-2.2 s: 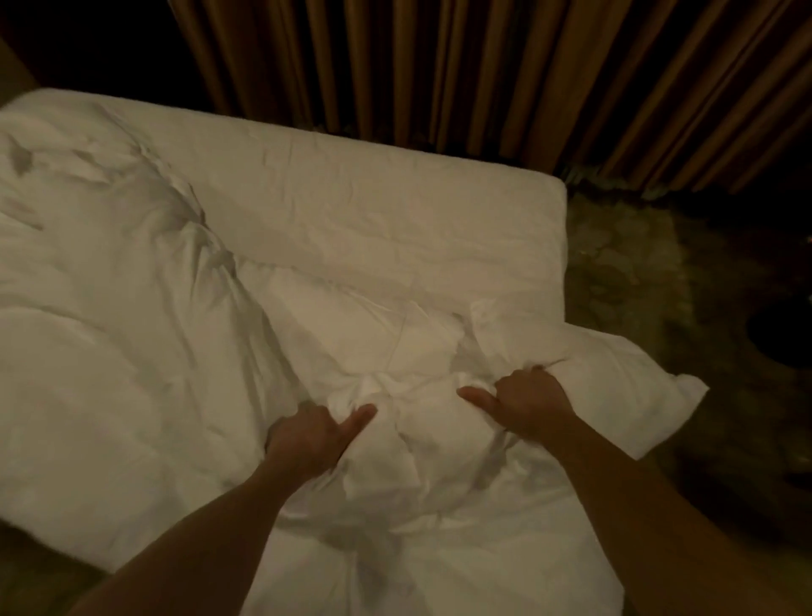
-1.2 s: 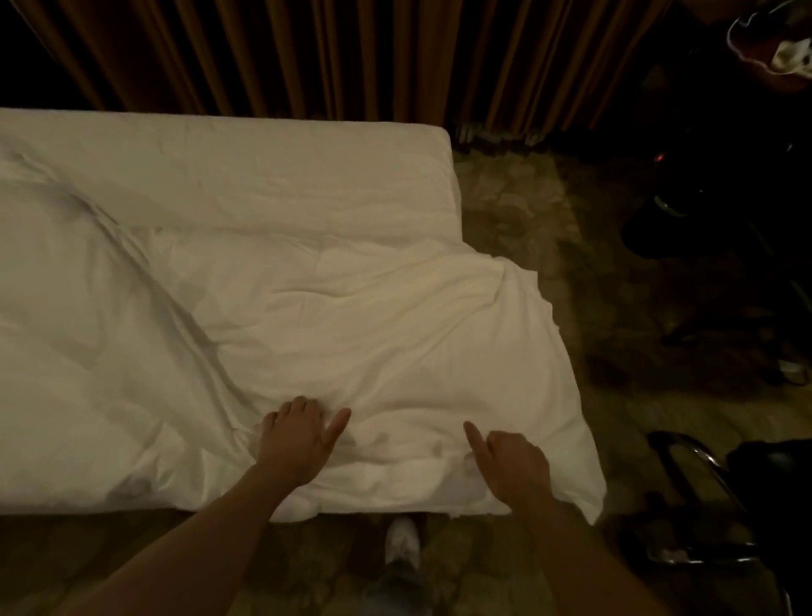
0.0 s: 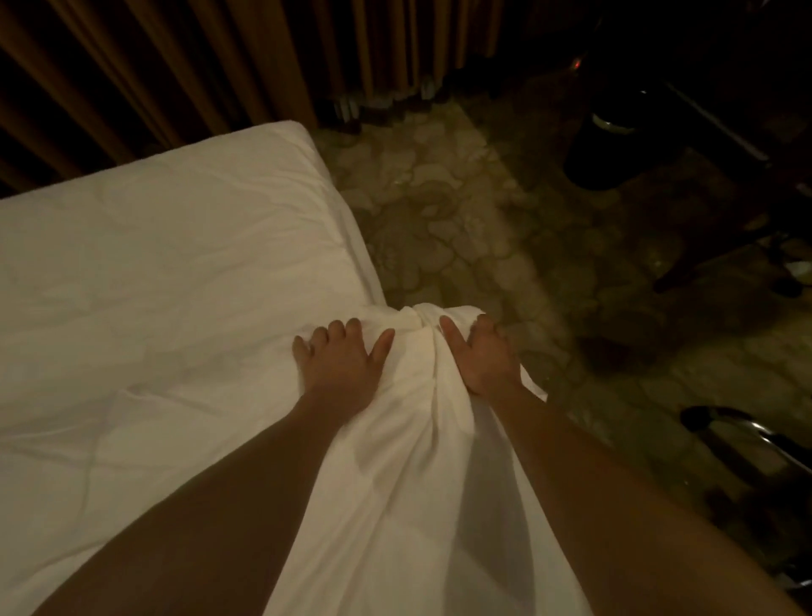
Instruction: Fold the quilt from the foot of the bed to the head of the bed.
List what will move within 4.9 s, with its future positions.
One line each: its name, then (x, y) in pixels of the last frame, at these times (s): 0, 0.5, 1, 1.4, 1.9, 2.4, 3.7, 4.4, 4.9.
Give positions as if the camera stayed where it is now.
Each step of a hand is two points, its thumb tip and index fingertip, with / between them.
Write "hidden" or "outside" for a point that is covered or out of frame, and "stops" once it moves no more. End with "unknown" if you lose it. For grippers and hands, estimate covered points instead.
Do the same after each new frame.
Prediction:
white quilt: (292, 483) (363, 477) (363, 474) (368, 460) (355, 466) (305, 489) (270, 515) (279, 434) (260, 485)
left hand: (386, 333)/(352, 328) (391, 304)/(362, 335) (364, 304)/(354, 333) (354, 296)/(341, 343) (363, 318)/(344, 327) (250, 371)/(219, 379) (225, 367)/(211, 382) (137, 248)/(118, 283) (275, 377)/(251, 339)
right hand: (443, 313)/(479, 322) (500, 304)/(506, 338) (448, 286)/(462, 311) (524, 287)/(528, 321) (389, 326)/(392, 290) (513, 378)/(540, 365) (383, 323)/(401, 344) (352, 214)/(398, 231) (273, 412)/(269, 367)

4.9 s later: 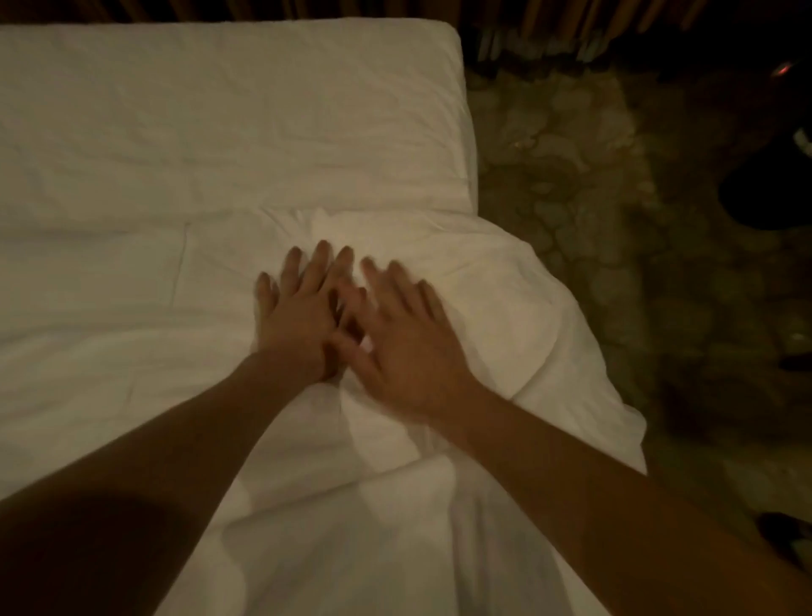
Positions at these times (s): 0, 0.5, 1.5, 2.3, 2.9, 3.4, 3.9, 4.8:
white quilt: (304, 419) (305, 484) outside (177, 589) (157, 615) (145, 376) (145, 376) outside
left hand: (355, 302)/(340, 250) (337, 361)/(316, 308) outside (339, 587)/(323, 497) (295, 601)/(286, 509) outside unknown
right hand: (349, 343)/(356, 289) (556, 396)/(574, 347) outside (577, 551)/(603, 480) outside/(387, 530) outside/(391, 544) unknown

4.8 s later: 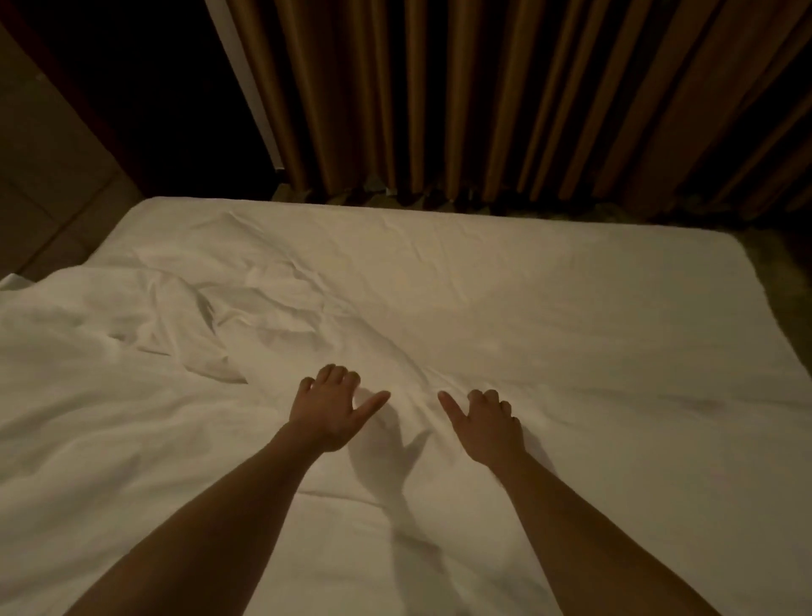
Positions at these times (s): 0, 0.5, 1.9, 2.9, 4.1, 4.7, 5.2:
white quilt: (368, 457) (362, 441) (143, 550) (191, 433) outside outside outside
left hand: (382, 389)/(355, 378) (408, 364)/(396, 367) (97, 528)/(134, 502) (230, 364)/(210, 366) outside outside outside
right hand: (440, 391)/(466, 401) (413, 389)/(441, 411) (200, 534)/(215, 570) (206, 421)/(243, 427) outside outside outside

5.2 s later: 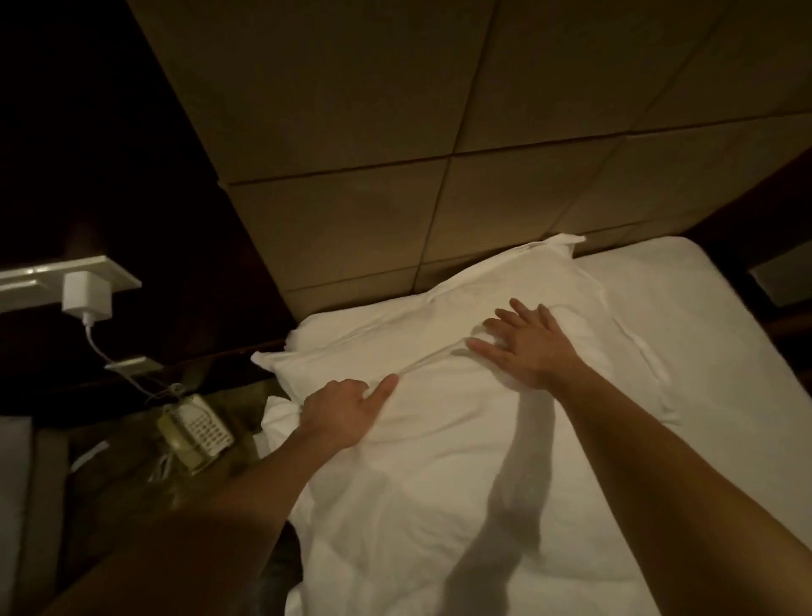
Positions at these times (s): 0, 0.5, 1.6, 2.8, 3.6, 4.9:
white quilt: (457, 495) (461, 479) (493, 483) outside outside outside
left hand: (393, 375)/(365, 410) (400, 397)/(364, 432) (409, 339)/(370, 370) (502, 542)/(512, 485) outside outside
right hand: (473, 341)/(486, 325) (481, 369)/(507, 388) (482, 365)/(510, 336) outside outside outside

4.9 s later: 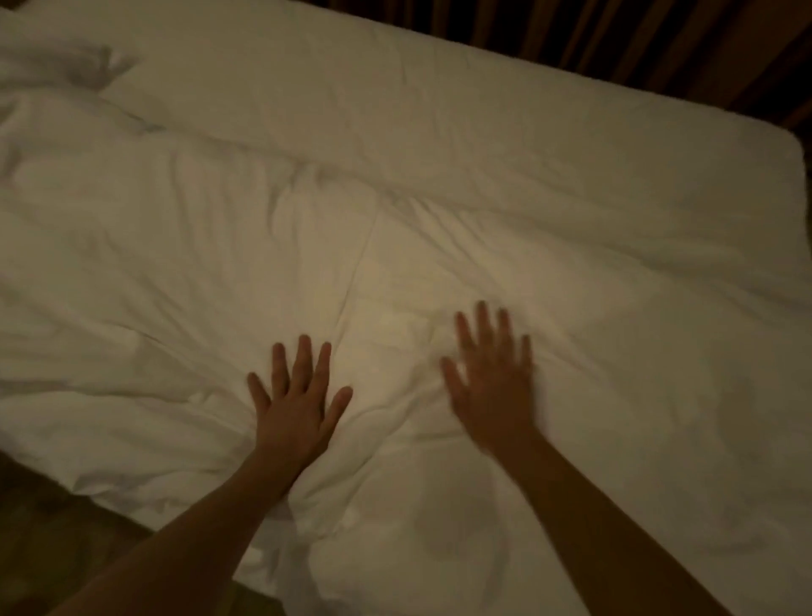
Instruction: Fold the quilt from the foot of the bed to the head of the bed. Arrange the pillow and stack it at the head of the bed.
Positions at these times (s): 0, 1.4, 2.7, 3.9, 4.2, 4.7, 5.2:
white quilt: (368, 368) (620, 451) (772, 483) (177, 270) (177, 270) outside outside
left hand: (345, 388)/(323, 345) (707, 506)/(683, 454) outside outside outside outside outside
right hand: (448, 358)/(463, 316) outside outside outside outside outside outside

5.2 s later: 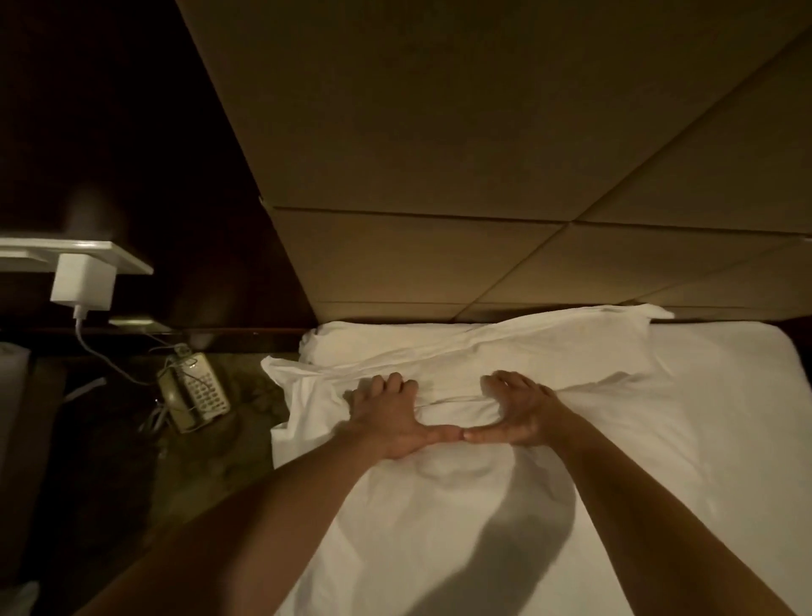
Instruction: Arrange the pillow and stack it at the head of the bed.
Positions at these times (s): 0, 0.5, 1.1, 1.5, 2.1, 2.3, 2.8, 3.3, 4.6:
white quilt: (457, 514) (465, 567) outside outside outside outside outside outside outside
left hand: (464, 430)/(415, 388) (467, 470)/(409, 430) outside outside outside outside outside outside outside
right hand: (462, 433)/(483, 378) (462, 477)/(487, 447) outside outside outside outside outside outside outside

